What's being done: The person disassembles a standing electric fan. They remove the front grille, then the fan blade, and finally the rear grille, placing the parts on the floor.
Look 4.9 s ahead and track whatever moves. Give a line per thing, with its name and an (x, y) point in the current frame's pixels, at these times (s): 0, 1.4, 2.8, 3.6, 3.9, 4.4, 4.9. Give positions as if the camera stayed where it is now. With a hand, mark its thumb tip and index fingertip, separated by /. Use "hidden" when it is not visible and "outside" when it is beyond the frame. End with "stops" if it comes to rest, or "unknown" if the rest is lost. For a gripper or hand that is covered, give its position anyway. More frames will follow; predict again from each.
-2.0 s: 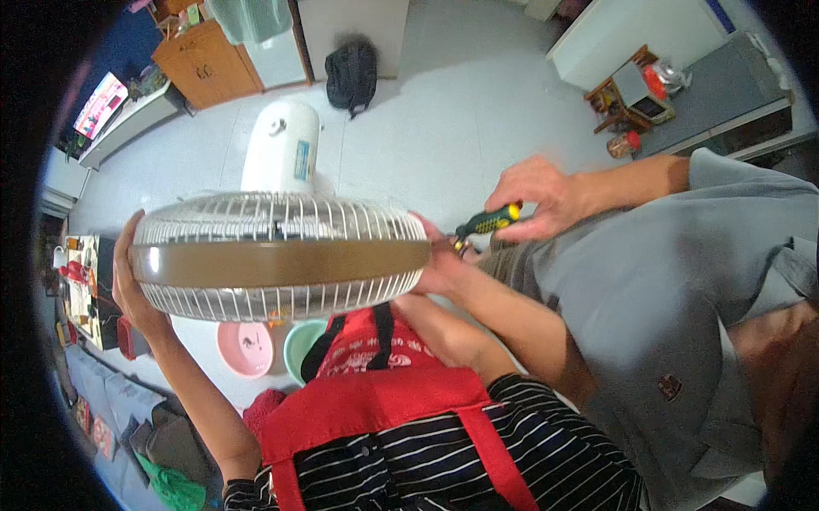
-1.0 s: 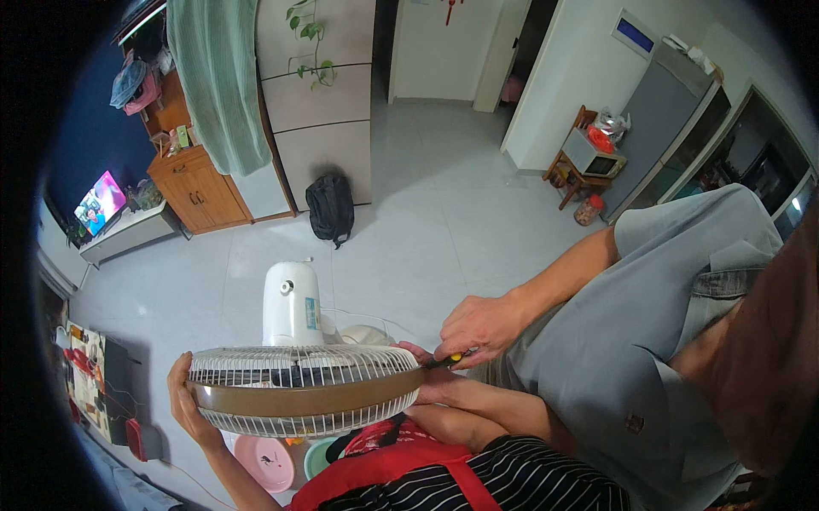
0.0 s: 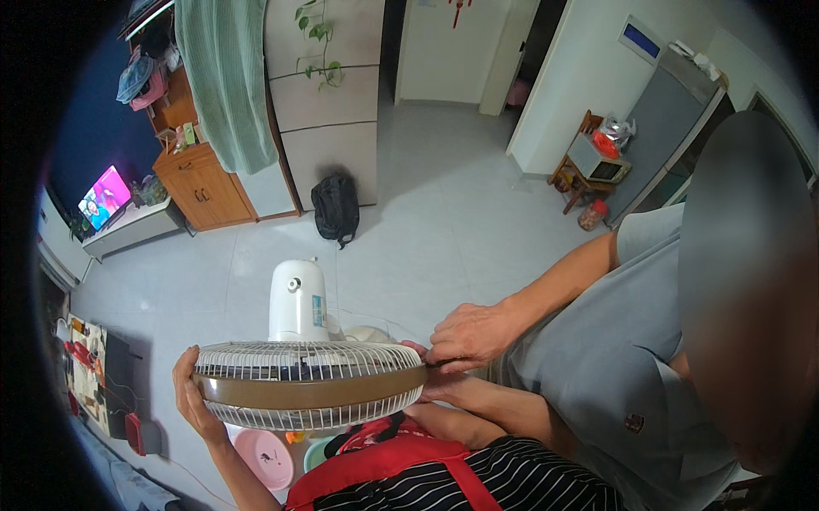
right hand: (452, 369)/(437, 360) (407, 346)/(390, 350) stops

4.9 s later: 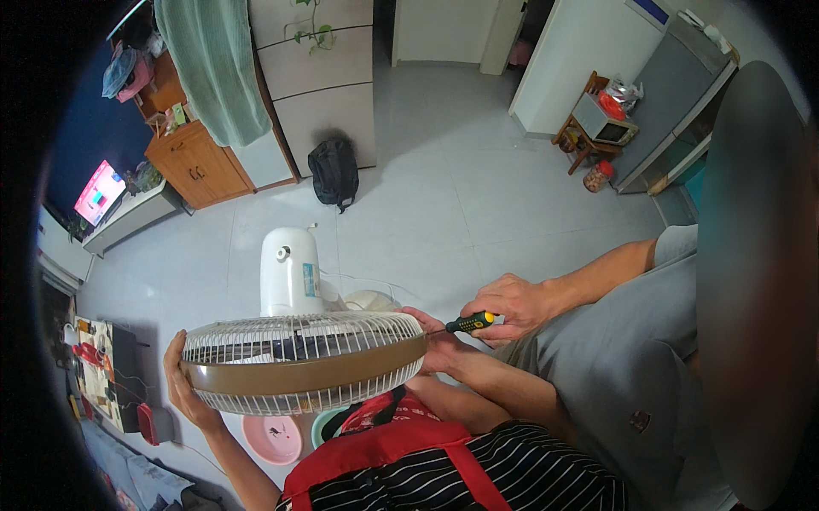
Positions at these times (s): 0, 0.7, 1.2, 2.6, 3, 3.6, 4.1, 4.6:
white standing fan with brown-rimmed wire grille: (303, 363) (306, 353) (302, 357) (292, 346) stops
left hand: (171, 370)/(179, 338) (170, 360)/(173, 327) (306, 470)/(305, 467) (313, 435)/(310, 426) (314, 432)/(311, 422) (307, 442)/(305, 434) (304, 447)/(302, 440) (178, 426)/(136, 396)
right hand: (407, 314)/(388, 319) (417, 309)/(399, 314) (457, 349)/(443, 331) (454, 337)/(444, 320) (457, 337)/(448, 320) (451, 345)/(448, 322) (450, 345)/(439, 323) (446, 340)/(433, 322)

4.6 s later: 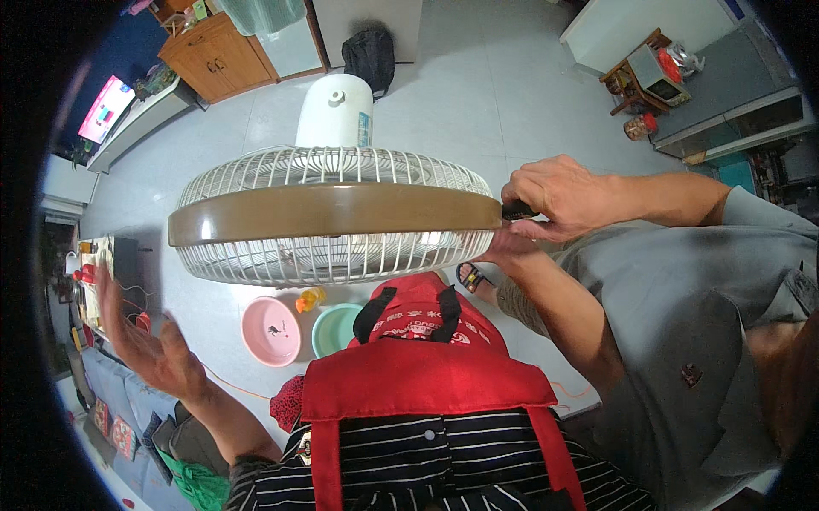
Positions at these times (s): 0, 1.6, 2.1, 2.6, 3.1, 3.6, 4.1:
white standing fan with brown-rimmed wire grille: (335, 213) (353, 232) (350, 235) (348, 236) (351, 236) (355, 227) (354, 226)
left hand: (161, 316)/(109, 276) (229, 245)/(204, 180) (227, 253)/(204, 179) (227, 261)/(198, 189) (235, 258)/(205, 190) (248, 251)/(217, 180) (252, 251)/(221, 184)
right hand: (525, 227)/(518, 202) (545, 230)/(527, 200) (552, 232)/(530, 210) (538, 227)/(535, 206) (542, 234)/(537, 208) (543, 232)/(536, 210) (546, 236)/(537, 216)

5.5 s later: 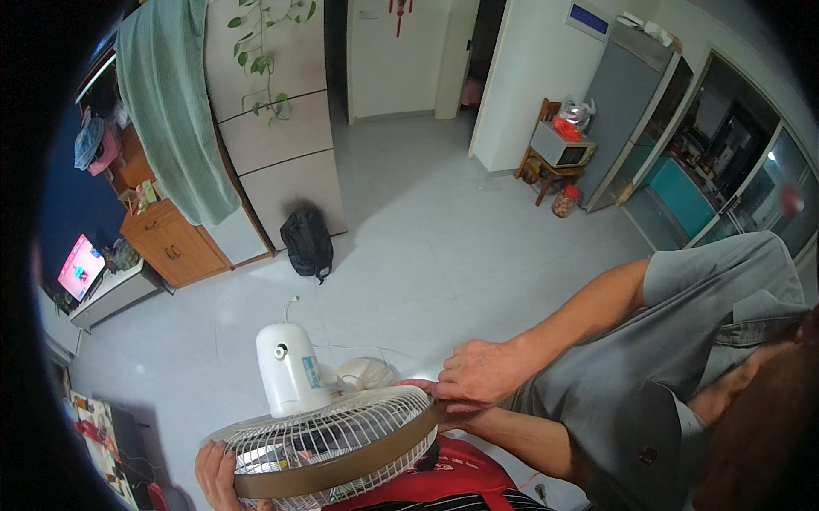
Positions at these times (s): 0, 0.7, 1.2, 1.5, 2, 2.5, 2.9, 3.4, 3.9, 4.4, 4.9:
left hand: (268, 494)/(226, 453) (263, 496)/(225, 456) (263, 496)/(225, 456) (262, 497)/(223, 455) (263, 497)/(225, 456) (261, 498)/(219, 452) (265, 499)/(220, 452) (260, 496)/(217, 451) (258, 496)/(216, 447) (248, 491)/(213, 445) (249, 484)/(218, 444)
right hand: (464, 409)/(444, 391) (462, 408)/(444, 395) (458, 410)/(442, 397) (460, 410)/(445, 396) (465, 413)/(448, 402) (466, 405)/(449, 397) (478, 398)/(465, 395) (428, 393)/(423, 383) (445, 377)/(442, 381) (430, 401)/(412, 432) (428, 399)/(405, 440)

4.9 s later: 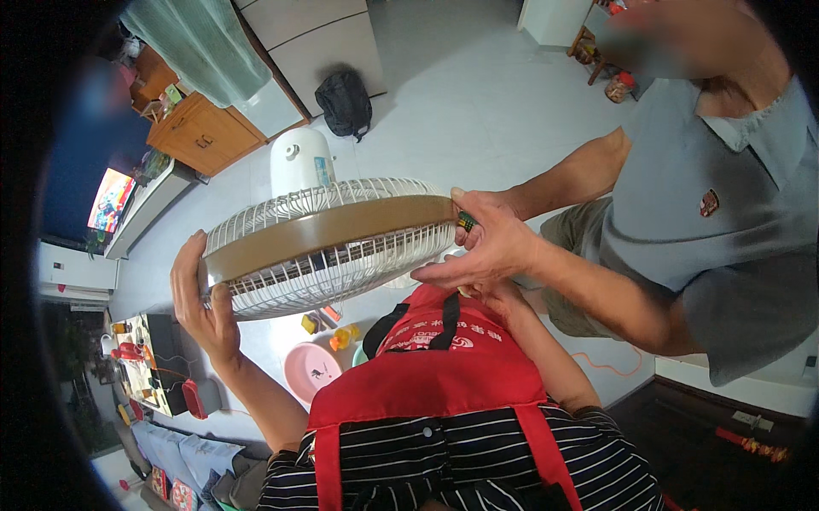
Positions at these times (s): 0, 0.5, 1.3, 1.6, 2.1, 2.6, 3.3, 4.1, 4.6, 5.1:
white standing fan with brown-rimmed wire grille: (329, 247) (332, 242) (326, 245) (318, 247) (316, 246) (315, 239) (311, 241) (297, 245) (283, 252) (285, 254)
left hand: (219, 278)/(201, 238) (220, 277)/(201, 238) (216, 279)/(191, 246) (213, 280)/(190, 245) (210, 278)/(189, 243) (208, 268)/(188, 232) (239, 280)/(201, 221) (282, 281)/(245, 220) (282, 265)/(244, 227) (290, 265)/(250, 222)
right hand: (454, 209)/(422, 256) (436, 202)/(400, 233) (437, 207)/(405, 238) (445, 205)/(409, 233) (447, 207)/(414, 235) (448, 204)/(411, 235) (445, 213)/(405, 241) (394, 240)/(386, 195) (390, 239)/(369, 198) (396, 241)/(346, 208)

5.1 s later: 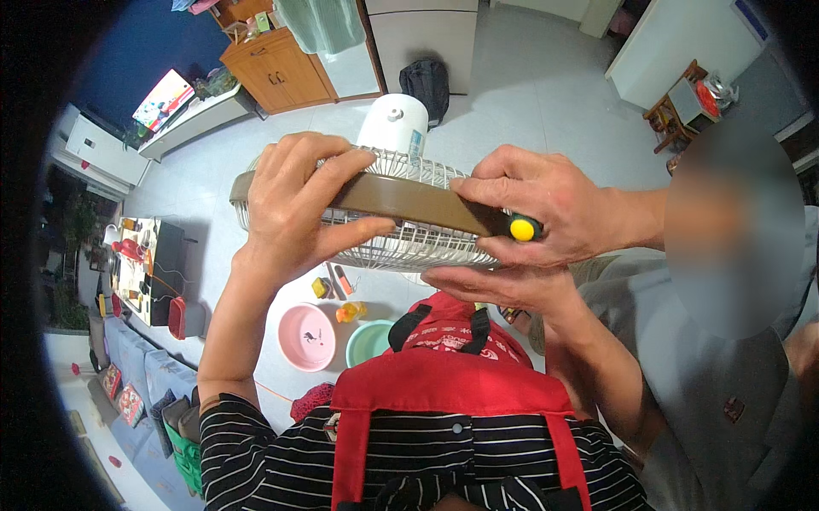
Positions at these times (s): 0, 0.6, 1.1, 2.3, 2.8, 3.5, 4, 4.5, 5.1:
white standing fan with brown-rimmed wire grille: (384, 211) (358, 221) (333, 213) (318, 193) (350, 204) (369, 204) (359, 205) (351, 193) (410, 179)
left hand: (383, 224)/(362, 166) (361, 256)/(331, 171) (250, 189)/(244, 159) (248, 188)/(265, 172) (250, 196)/(270, 180) (241, 200)/(258, 180) (244, 204)/(262, 181) (260, 179)/(266, 168) (265, 192)/(288, 173)
right hand: (495, 238)/(464, 190) (502, 245)/(456, 189) (500, 212)/(454, 173) (328, 229)/(318, 210) (504, 211)/(414, 261) (527, 229)/(465, 272) (533, 234)/(485, 271) (532, 218)/(470, 269) (560, 224)/(519, 261)

